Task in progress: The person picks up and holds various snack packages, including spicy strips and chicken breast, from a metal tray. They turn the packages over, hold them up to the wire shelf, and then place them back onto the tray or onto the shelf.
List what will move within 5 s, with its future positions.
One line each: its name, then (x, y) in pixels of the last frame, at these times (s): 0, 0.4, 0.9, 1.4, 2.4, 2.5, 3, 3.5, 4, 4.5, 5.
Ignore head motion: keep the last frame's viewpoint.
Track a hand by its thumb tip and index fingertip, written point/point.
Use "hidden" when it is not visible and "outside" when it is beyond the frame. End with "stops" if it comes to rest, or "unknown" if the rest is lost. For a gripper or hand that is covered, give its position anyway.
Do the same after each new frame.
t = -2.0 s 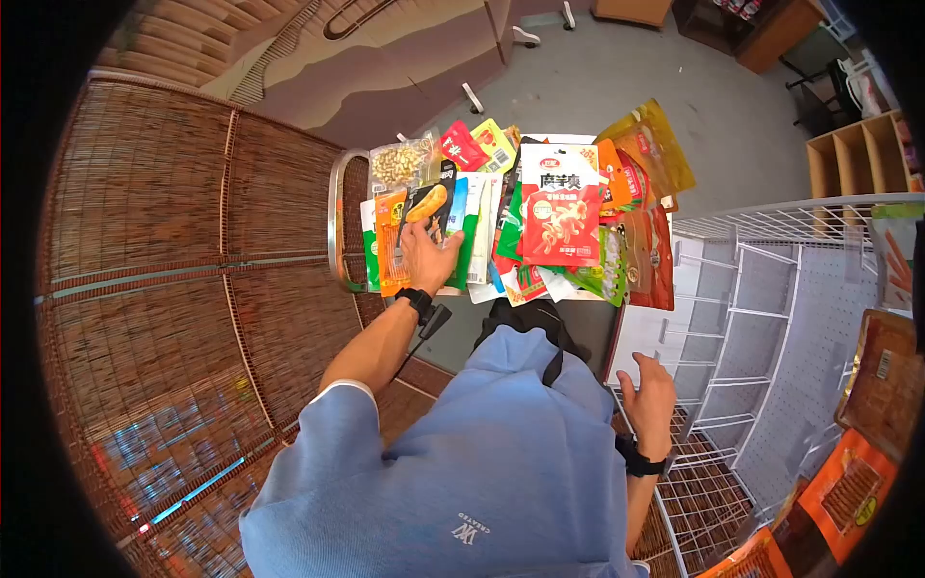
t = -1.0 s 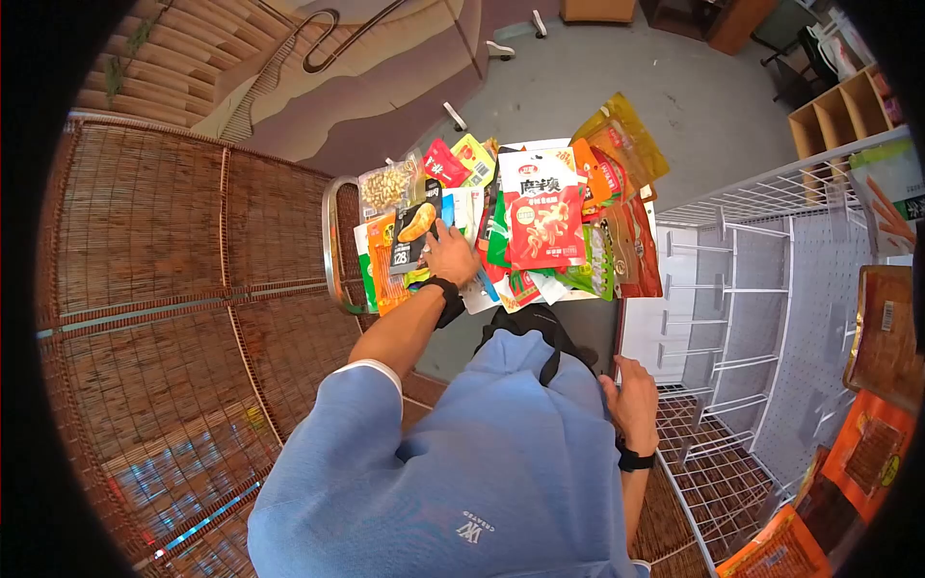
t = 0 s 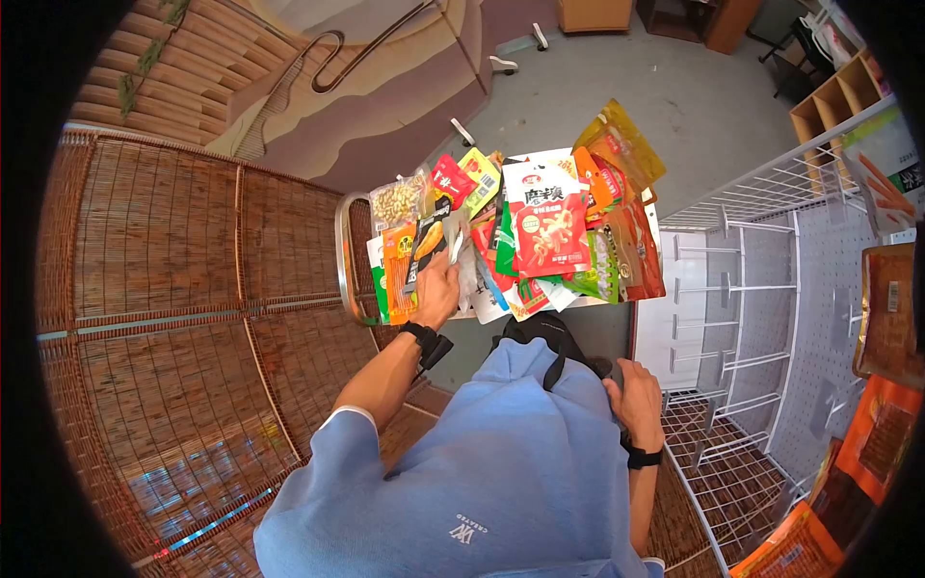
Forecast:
blue prune pouch: (504, 233) (566, 244) (687, 270) (735, 345) (832, 423) (848, 451) hidden (845, 530) hidden hidden hidden
white mini gluten strip packet: (457, 249) (476, 233) (642, 269) (718, 311) (690, 323) (698, 330) (706, 346) (712, 368) (720, 394) (768, 453) (765, 473)
cream chicken wing packet: (499, 206) (510, 197) (646, 292) (706, 331) (685, 351) (690, 356) (699, 375) (705, 401) (714, 428) (769, 501) (778, 508)
green and white konjac packet: hidden hidden (634, 338) (661, 372) (631, 386) (634, 386) (636, 394) (636, 411) (635, 434) (671, 413) (711, 386)
left hand: (455, 266)/(454, 253) (464, 248)/(469, 245) (537, 259)/(561, 244) (610, 284)/(625, 277) (608, 289)/(622, 288) (614, 292)/(627, 293) (630, 299)/(643, 304) (646, 326)/(657, 317) (663, 348)/(672, 338) (704, 408)/(703, 394) (709, 449)/(713, 426)
right hand: (610, 382)/(623, 362) (611, 382)/(623, 361) (619, 365)/(649, 332) (663, 379)/(668, 363) (775, 420)/(785, 408) (795, 445)/(806, 433) (808, 521)/(820, 513) (810, 533)/(819, 523) (755, 487)/(775, 491) (720, 460)/(745, 456) (721, 475)/(754, 483)

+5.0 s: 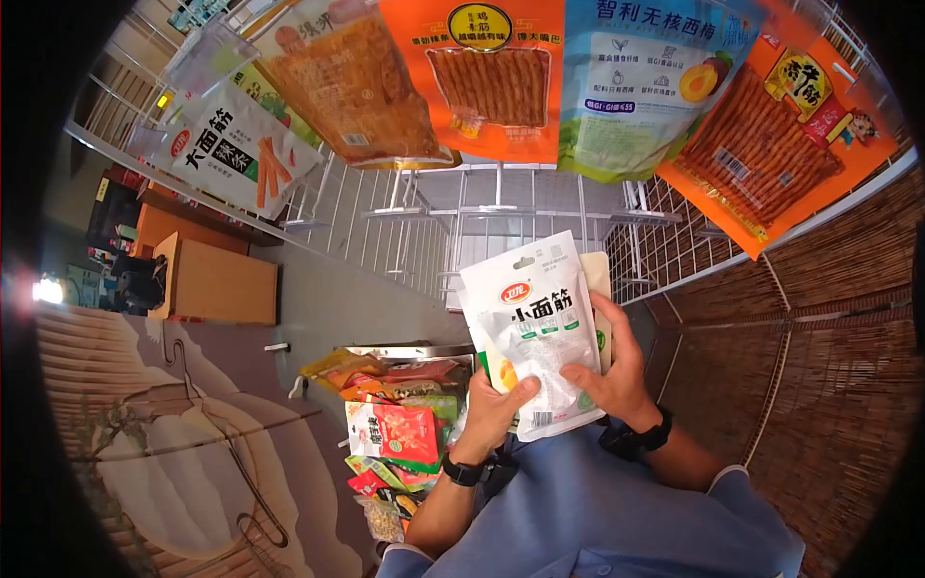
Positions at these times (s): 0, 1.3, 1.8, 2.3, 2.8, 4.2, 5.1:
white mini gluten strip packet: (536, 338) (774, 155) (774, 132) stops
cream chicken wing packet: (597, 296) (542, 367) (534, 365) (536, 354) (568, 344) (671, 263) (667, 262)
green and white konjac packet: (483, 361) (480, 376) (475, 372) (475, 366) (498, 359) (536, 359) (535, 361)
left hand: (534, 377)/(529, 352) (523, 388)/(520, 367) (519, 388)/(515, 368) (526, 379)/(521, 364) (532, 375)/(531, 372) (520, 376)/(522, 373) (520, 376)/(523, 374)
right hand: (561, 366)/(597, 294) (820, 192)/(816, 178) (743, 221)/(782, 203) (565, 355)/(572, 330) (611, 312)/(609, 316) (715, 264)/(706, 260) (717, 251)/(703, 248)

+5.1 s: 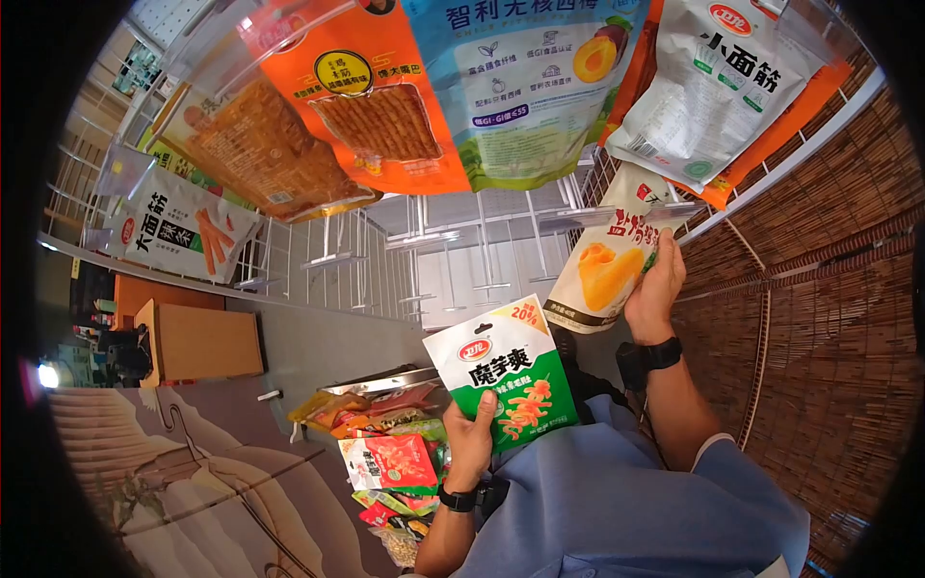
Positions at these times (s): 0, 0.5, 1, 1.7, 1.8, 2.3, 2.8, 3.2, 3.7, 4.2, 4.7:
cream chicken wing packet: (619, 251) (609, 226) (645, 195) stops
green and white konjac packet: (502, 376) (504, 379) (506, 375) (564, 246) (561, 247) (554, 244) (537, 219) stops
large black chicken breast packet: hidden hidden hidden hidden hidden hidden hidden hidden hidden (368, 494) (330, 514)
green and white konjac packet: hidden hidden hidden hidden hidden hidden hidden (402, 491) (402, 491) (422, 496) (391, 522)
red and white konjac packet: (389, 462) (389, 462) (389, 462) (389, 462) (389, 462) (389, 462) (389, 462) (389, 462) (389, 462) (397, 464) (373, 491)
left hand: (488, 393)/(493, 390) (490, 398)/(494, 394) (495, 389)/(498, 386) (486, 391)/(488, 386) (487, 390)/(488, 384) (482, 392)/(484, 386) (455, 408)/(456, 403) (425, 462)/(426, 459) (399, 485)/(396, 503) (388, 479)/(390, 479) (362, 509)/(361, 500)
right hand: (670, 230)/(654, 230) (661, 223)/(650, 222) (550, 322)/(539, 313) (585, 236)/(579, 224) (583, 231)/(577, 219) (575, 222)/(573, 213) (578, 249)/(593, 229) (524, 326)/(524, 315) (472, 391)/(473, 383) (479, 389)/(481, 381) (479, 384)/(481, 377)

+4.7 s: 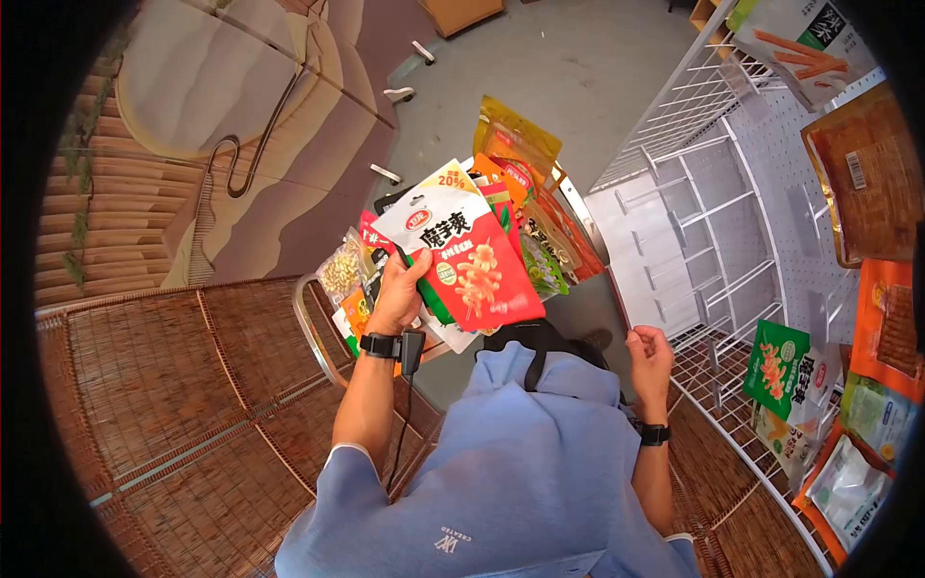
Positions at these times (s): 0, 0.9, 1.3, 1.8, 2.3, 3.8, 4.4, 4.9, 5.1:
large black chicken breast packet: (390, 205) (714, 351) (758, 389) (783, 424) (789, 449) (801, 444) stops
green and white konjac packet: (432, 296) (639, 367) (641, 365) (642, 371) (648, 373) (662, 374) (666, 421) (742, 386) (769, 399)
red and white konjac packet: (460, 253) (598, 337) (602, 341) (611, 341) (620, 345) (636, 341) (658, 363) (647, 357) (645, 357)
pink-red packet with green peppers: hidden (633, 355) (621, 358) (615, 362) (625, 363) (636, 368) (683, 396) (666, 389) (667, 388)
left hand: (428, 250)/(434, 239) (601, 320)/(611, 313) (612, 325)/(620, 324) (617, 327)/(623, 331) (631, 330)/(632, 333) (644, 331)/(648, 328) (669, 349)/(670, 340) (653, 351)/(654, 341) (647, 350)/(647, 340)
right hand: (632, 334)/(635, 331) (677, 360)/(674, 340) (733, 392)/(730, 378) (755, 430)/(758, 417) (764, 457)/(767, 444) (768, 438)/(768, 438) (709, 397)/(691, 372) (744, 403)/(743, 387) (767, 422)/(770, 405)

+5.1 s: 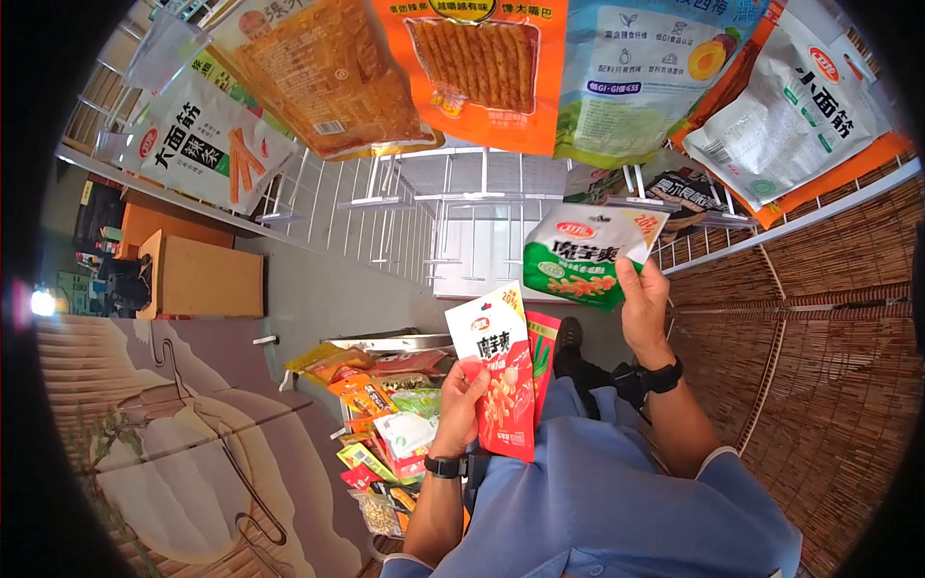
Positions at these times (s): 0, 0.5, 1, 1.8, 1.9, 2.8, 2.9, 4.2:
green and white konjac packet: (590, 257) (596, 258) (601, 257) (614, 205) (606, 193) stops
red and white konjac packet: (497, 371) (497, 368) (498, 373) (498, 373) (492, 365) (502, 344) (503, 346) (518, 335)
pink-red packet with green peppers: (542, 358) (545, 354) (546, 360) (547, 355) (544, 344) (562, 312) (565, 310) hidden
left hand: (486, 371)/(484, 362) (488, 369)/(485, 359) (489, 375)/(488, 367) (485, 373)/(482, 362) (476, 368)/(473, 357) (454, 343)/(466, 328) (456, 342)/(468, 329) (479, 345)/(470, 335)
right hand: (624, 262)/(612, 246) (632, 253)/(621, 241) (636, 255)/(627, 242) (640, 233)/(652, 215) (633, 249)/(654, 233) (535, 336)/(528, 335) (534, 338)/(527, 337) (537, 300)/(532, 293)

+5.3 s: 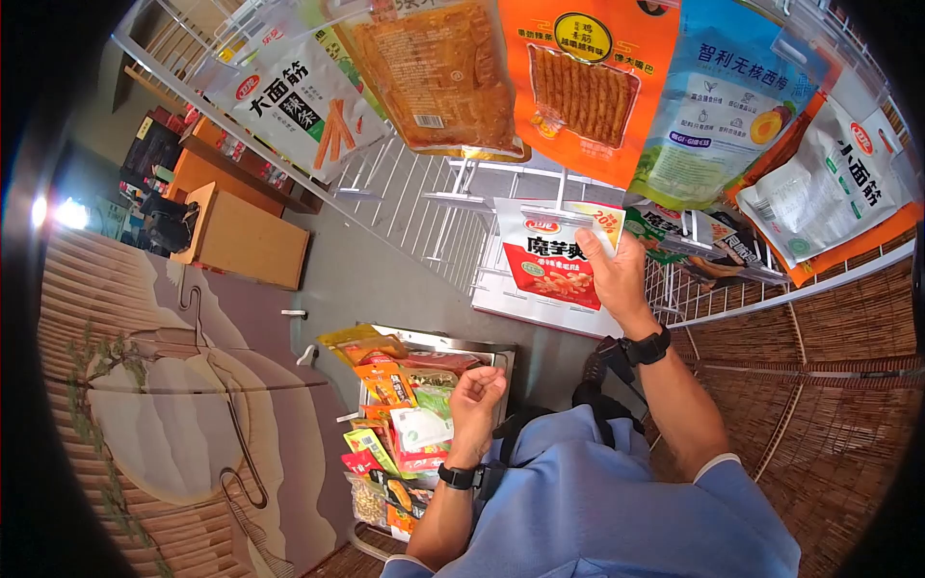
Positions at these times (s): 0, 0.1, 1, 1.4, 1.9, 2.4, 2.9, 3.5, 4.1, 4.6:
red and white konjac packet: (555, 253) (558, 249) (561, 239) (557, 211) stops
light green plum pouch: (434, 397) (434, 397) (434, 397) (434, 397) (434, 397) (434, 397) (434, 397) (434, 397) (426, 397) (484, 296)
left hand: (500, 379)/(493, 371) (501, 378)/(494, 370) (503, 383)/(497, 374) (489, 392)/(482, 383) (446, 434)/(443, 430) (439, 455)/(431, 473) (440, 438)/(447, 446) (446, 437)/(446, 438) (439, 454)/(437, 449) (417, 459)/(423, 445)
right hand: (582, 234)/(578, 225) (584, 229)/(581, 218) (584, 212)/(582, 208) (587, 239)/(597, 223) (557, 347)/(558, 340) (515, 369)/(518, 362) (489, 410)/(484, 397) (466, 423)/(447, 400) (442, 418)/(429, 405) (487, 286)/(490, 287)

